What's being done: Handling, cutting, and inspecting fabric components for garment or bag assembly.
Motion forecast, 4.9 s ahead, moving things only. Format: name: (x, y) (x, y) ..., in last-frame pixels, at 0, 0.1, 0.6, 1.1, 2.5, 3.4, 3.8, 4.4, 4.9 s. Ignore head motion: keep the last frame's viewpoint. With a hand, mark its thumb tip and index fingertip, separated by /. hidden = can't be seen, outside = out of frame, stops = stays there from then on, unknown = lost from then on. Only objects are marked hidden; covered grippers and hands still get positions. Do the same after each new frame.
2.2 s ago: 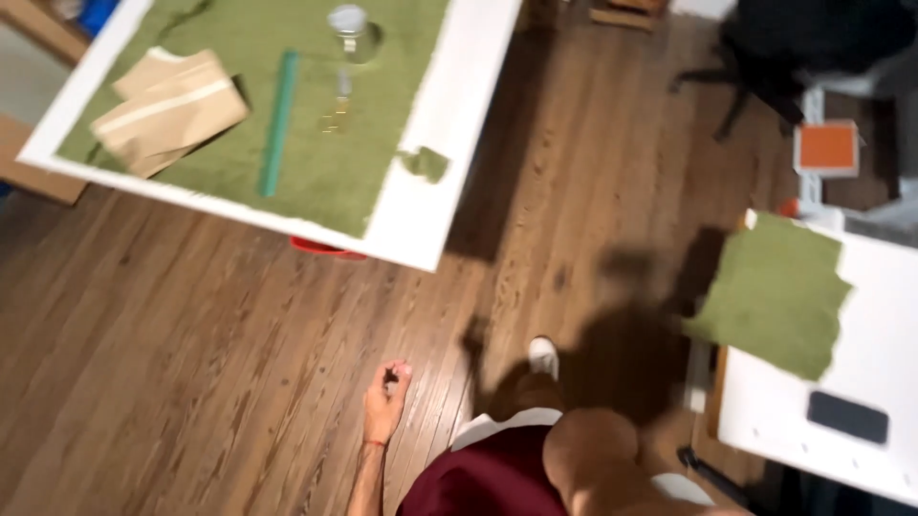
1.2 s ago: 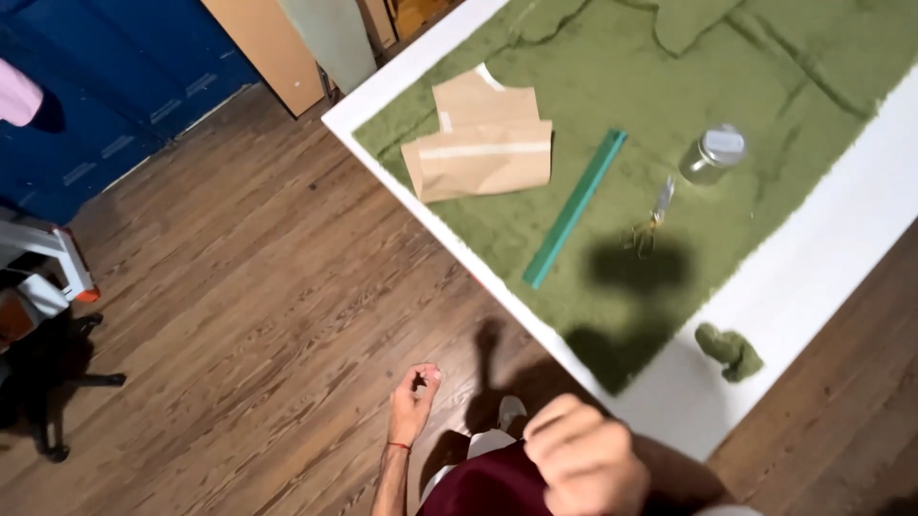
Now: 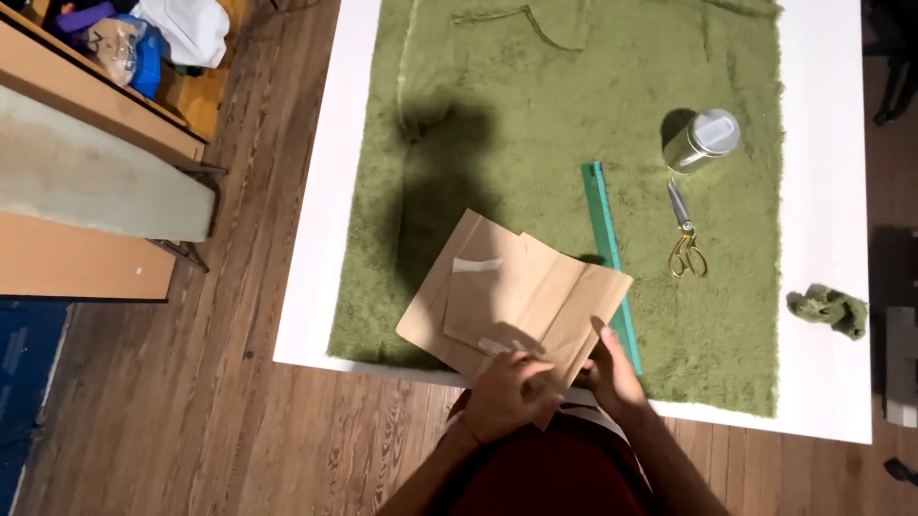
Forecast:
large folded brown paper pattern with white tape: (514, 304) (518, 309) (575, 303) (582, 285) (607, 286) (584, 282) (582, 278) (568, 275) (537, 286)
left hand: (560, 399)/(545, 371) (542, 384)/(521, 381) (525, 364)/(507, 355) (514, 334)/(496, 321) (396, 301)/(381, 285) (398, 304)/(384, 294) (480, 294)/(474, 280) (542, 294)/(514, 263) (506, 316)/(480, 270)
right hand: (608, 332)/(588, 322) (611, 328)/(612, 313) (671, 300)/(717, 257) (665, 314)/(699, 267) (681, 319)/(707, 286) (647, 312)/(668, 262) (607, 318)/(618, 282) (594, 311)/(608, 276) (587, 318)/(614, 274)

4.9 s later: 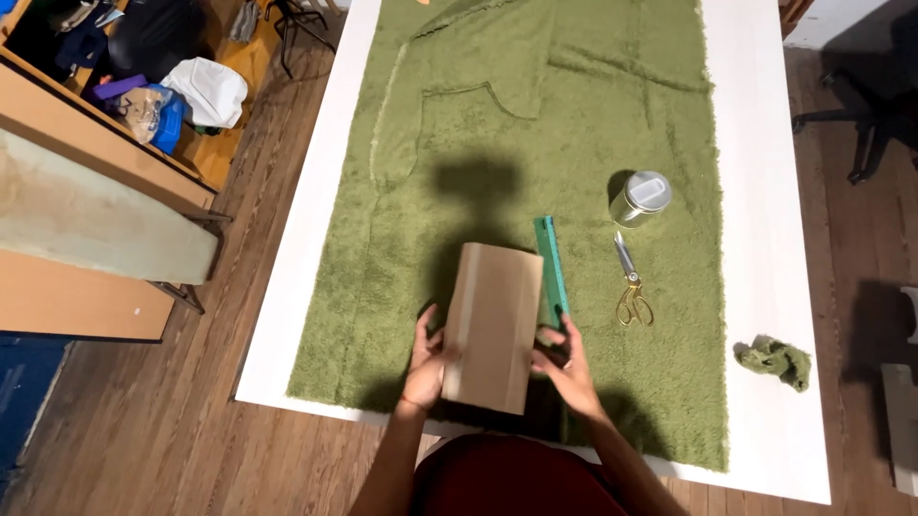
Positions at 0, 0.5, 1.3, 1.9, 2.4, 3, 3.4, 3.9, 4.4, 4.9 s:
large folded brown paper pattern with white tape: (492, 327) (479, 338) (476, 333) (478, 300) stops
gold-handled scissors: (631, 281) (631, 281) (631, 281) (631, 281) (585, 280) (612, 283) (497, 199) (417, 58) (413, 56) (405, 68)
large green fleece fabric: (531, 172) (531, 172) (531, 172) (531, 172) (531, 172) (531, 172) (531, 172) (531, 172) (512, 124) (503, 120)
left hand: (458, 356)/(435, 311) (446, 361)/(413, 321) (441, 356)/(415, 326) (348, 356)/(323, 339) (336, 346)/(324, 339) (336, 315)/(335, 308) (390, 163)/(385, 161) (422, 103)/(409, 96) (409, 91)/(400, 82) (409, 96)/(403, 89)
right hand: (536, 358)/(564, 315) (509, 378)/(536, 330) (514, 373)/(538, 329) (612, 323)/(624, 309) (615, 309)/(628, 297) (642, 317)/(662, 319) (552, 257)/(542, 264) (471, 109)/(489, 133) (456, 97)/(476, 113) (444, 101)/(464, 108)

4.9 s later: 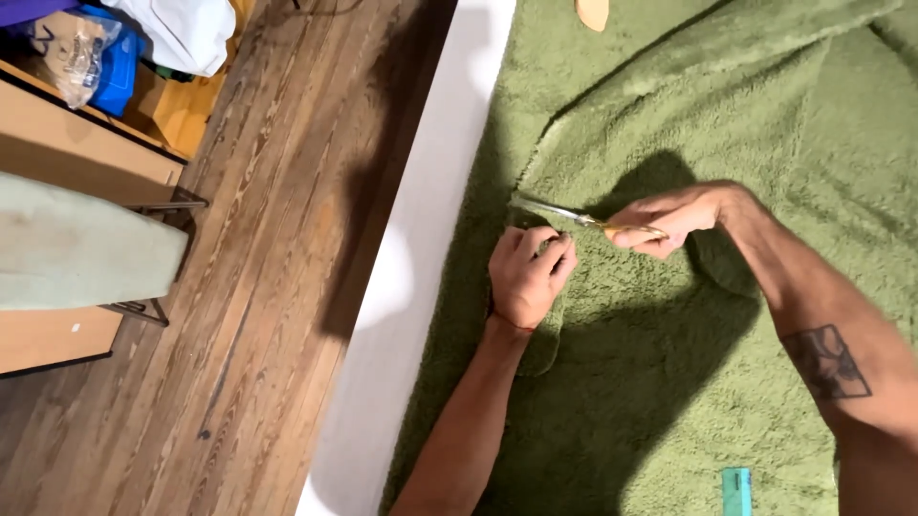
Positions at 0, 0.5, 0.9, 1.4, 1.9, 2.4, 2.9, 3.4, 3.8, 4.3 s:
gold-handled scissors: (588, 221) (563, 214) (573, 189) (674, 408) (678, 383) stops
large green fleece fabric: (688, 258) (691, 253) (709, 278) stops
narrow green fabric strip: hidden hidden (548, 233) (532, 300) outside outside outside hidden hidden hidden
left hand: (570, 246)/(567, 242) (573, 256)/(565, 257) (576, 263)/(568, 252) (533, 340)/(548, 307) outside outside outside outside outside outside
right hand: (618, 244)/(641, 248) (588, 234)/(612, 239) (585, 261)/(588, 258) (671, 448)/(699, 427) outside outside outside outside outside outside

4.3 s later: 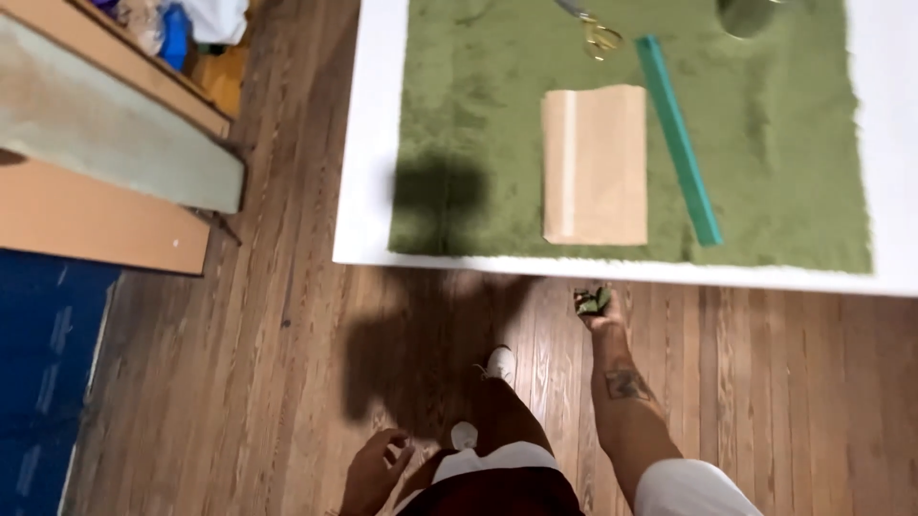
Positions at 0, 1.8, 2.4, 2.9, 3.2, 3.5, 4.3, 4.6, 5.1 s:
large green fleece fabric: (624, 129) (624, 129) (624, 129) (590, 20) (575, 3) outside outside outside outside
left hand: (413, 448)/(405, 438) outside outside outside outside outside outside outside outside
right hand: (611, 282)/(603, 287) (619, 200)/(610, 202) outside outside outside outside outside outside outside

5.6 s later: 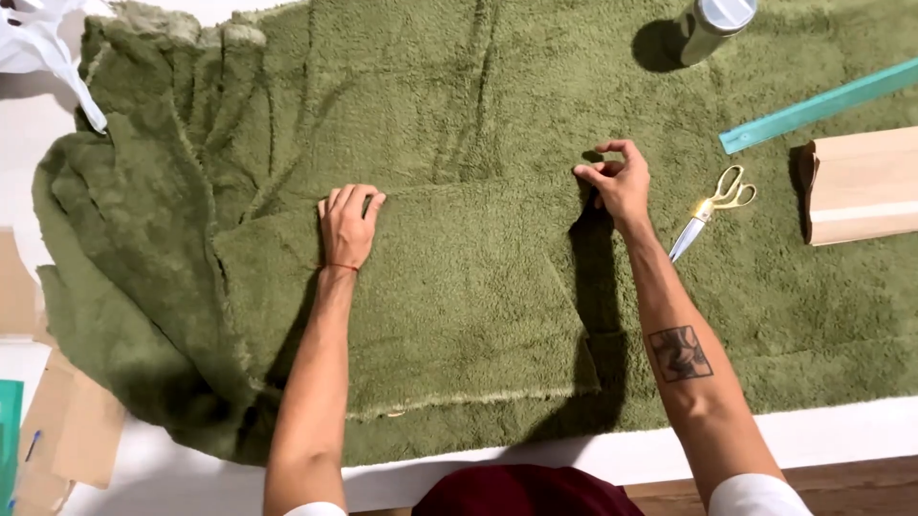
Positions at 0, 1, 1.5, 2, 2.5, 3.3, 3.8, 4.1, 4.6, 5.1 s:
left hand: (383, 197)/(373, 195) (508, 275)/(506, 211) (322, 167)/(297, 131) (334, 175)/(322, 162) (316, 210)/(296, 207) (452, 266)/(423, 210) (484, 326)/(457, 265) (496, 327)/(476, 278) (488, 317)/(471, 271) (355, 390)/(306, 364)
right hand: (576, 168)/(598, 149) (517, 228)/(532, 163) (600, 164)/(625, 119) (582, 162)/(601, 138) (566, 192)/(590, 165) (480, 245)/(502, 184) (491, 295)/(515, 232) (491, 315)/(509, 265) (489, 329)/(504, 280) (469, 401)/(463, 349)

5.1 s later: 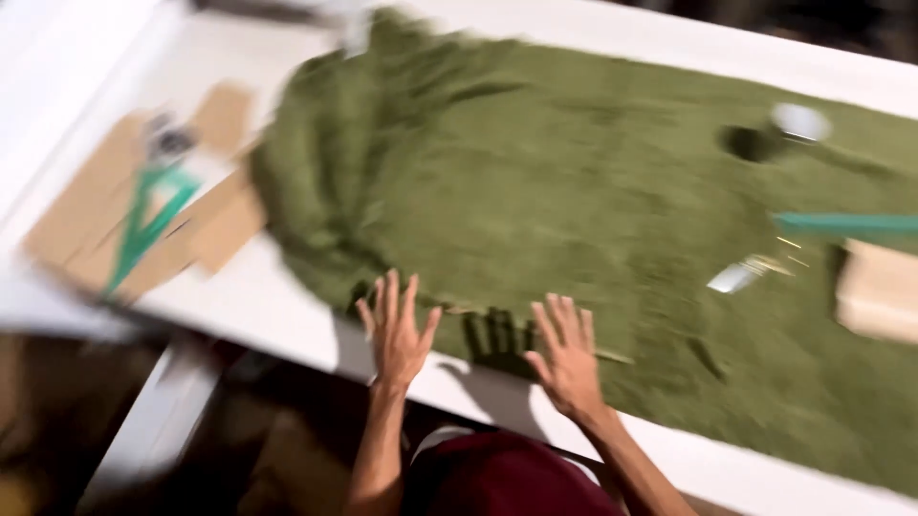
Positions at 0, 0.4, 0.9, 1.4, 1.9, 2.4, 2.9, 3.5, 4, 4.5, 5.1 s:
large green fleece fabric: (581, 229) (581, 229) (581, 229) (489, 235) (405, 227) stops
pointed brown pattern piece with clear tape: hidden (267, 205) (267, 205) (267, 205) (311, 222) (252, 193) (266, 159) (270, 151) stops
small folded brown pattern piece: (227, 221) (227, 221) (227, 221) (227, 221) (227, 221) (227, 221) (227, 221) (268, 283) (282, 304) (296, 299) (415, 330)
left hand: (437, 309)/(410, 277) (303, 325)/(276, 317) (278, 262)/(264, 247) (326, 229)/(310, 207) (319, 228)/(305, 195) (225, 184)/(217, 177) (174, 133)/(174, 114) (303, 291)/(259, 256) (308, 316)/(267, 271) (307, 309)/(285, 294) (411, 394)/(420, 380)
right hand: (524, 351)/(539, 304) (464, 378)/(467, 335) (404, 367)/(409, 332) (392, 355)/(401, 331) (387, 346)/(393, 327) (393, 341)/(395, 327) (395, 341)/(395, 327) (382, 353)/(380, 340) (374, 359)/(376, 347) (363, 365)/(362, 356) (464, 391)/(471, 356)

